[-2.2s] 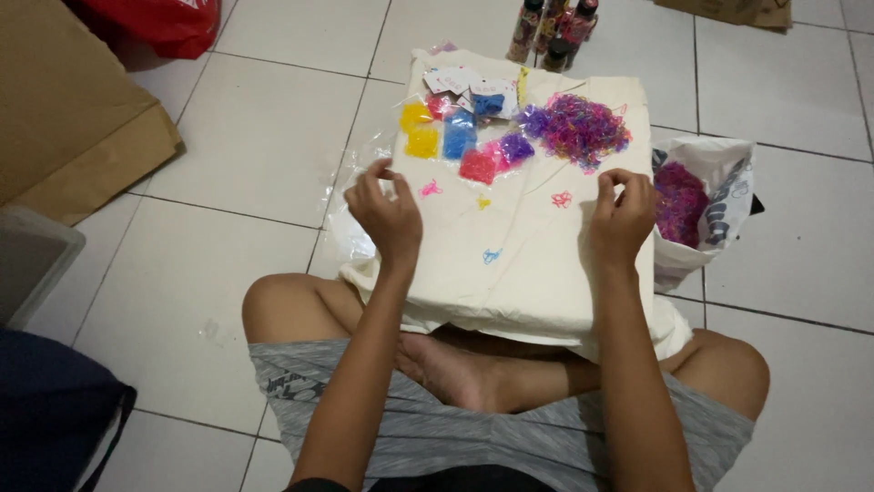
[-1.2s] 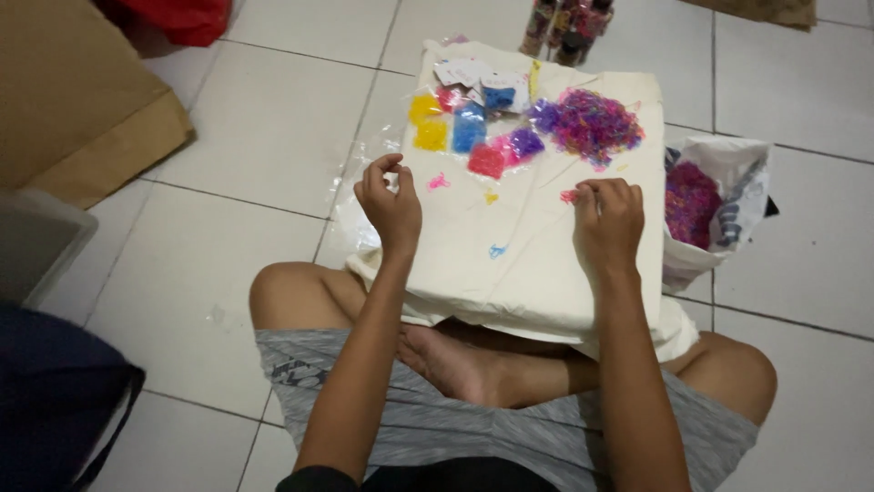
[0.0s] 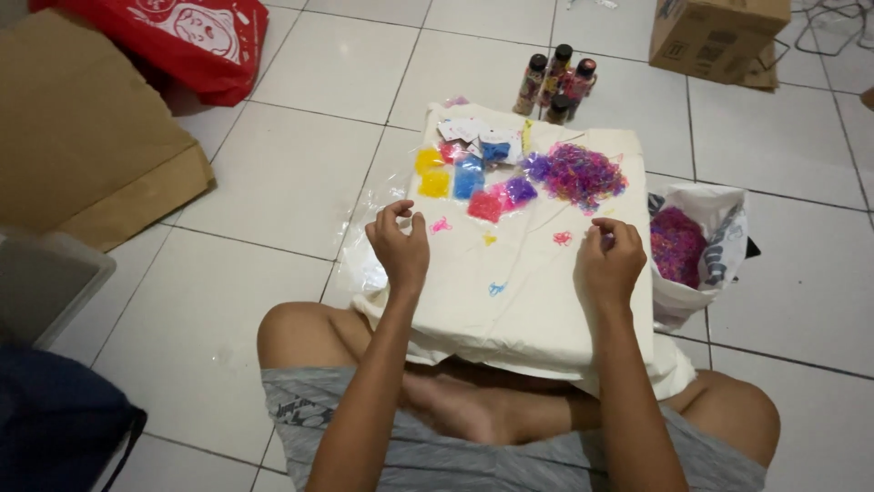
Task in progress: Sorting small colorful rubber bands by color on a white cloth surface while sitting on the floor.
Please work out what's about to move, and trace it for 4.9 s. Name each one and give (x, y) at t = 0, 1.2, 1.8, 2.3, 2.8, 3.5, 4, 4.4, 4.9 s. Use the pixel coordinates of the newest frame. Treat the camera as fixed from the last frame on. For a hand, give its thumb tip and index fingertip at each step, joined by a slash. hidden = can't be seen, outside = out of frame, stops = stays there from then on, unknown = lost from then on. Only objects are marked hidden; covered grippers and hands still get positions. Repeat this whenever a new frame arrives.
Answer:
small yellow rubber band: (595, 224) (495, 241) hidden hidden hidden hidden hidden hidden hidden
left hand: (418, 217)/(413, 207) (441, 228)/(437, 218) stops
right hand: (597, 229)/(592, 225) (502, 241)/(501, 242) (605, 228)/(606, 219) (576, 215)/(586, 209) (589, 208)/(592, 207) (581, 215)/(577, 211) (594, 216)/(592, 212) (582, 221)/(582, 222) (583, 221)/(579, 225)

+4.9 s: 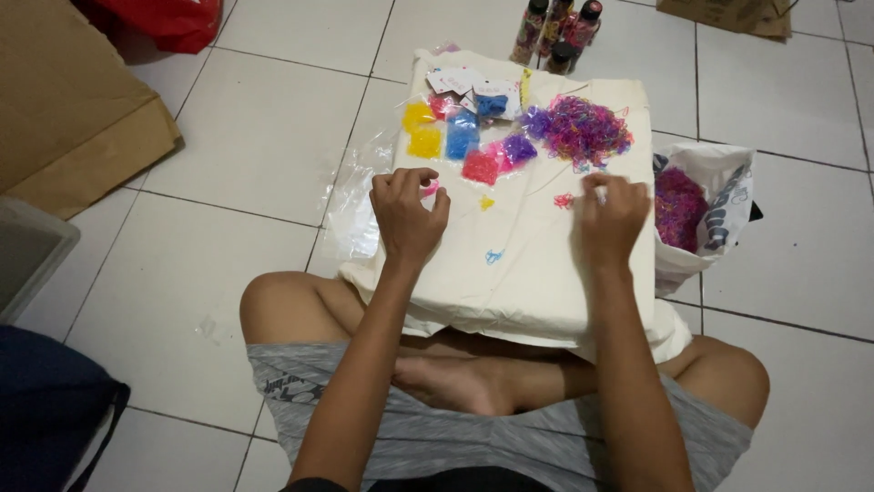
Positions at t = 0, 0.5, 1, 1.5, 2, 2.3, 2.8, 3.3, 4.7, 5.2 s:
small blue rubber band: (584, 182) (492, 273) (492, 273) (492, 273) (492, 273) (492, 273) (492, 273) (492, 273) hidden hidden
small blue rubber band: hidden hidden hidden hidden hidden hidden (620, 176) (499, 249) hidden hidden
right hand: (589, 180)/(585, 185) (541, 223)/(536, 222) (611, 178)/(611, 175) (589, 199)/(586, 202) (616, 179)/(616, 178) (614, 183)/(617, 185) (624, 179)/(622, 176) (502, 250)/(502, 249) (604, 174)/(608, 173) (606, 176)/(611, 178)

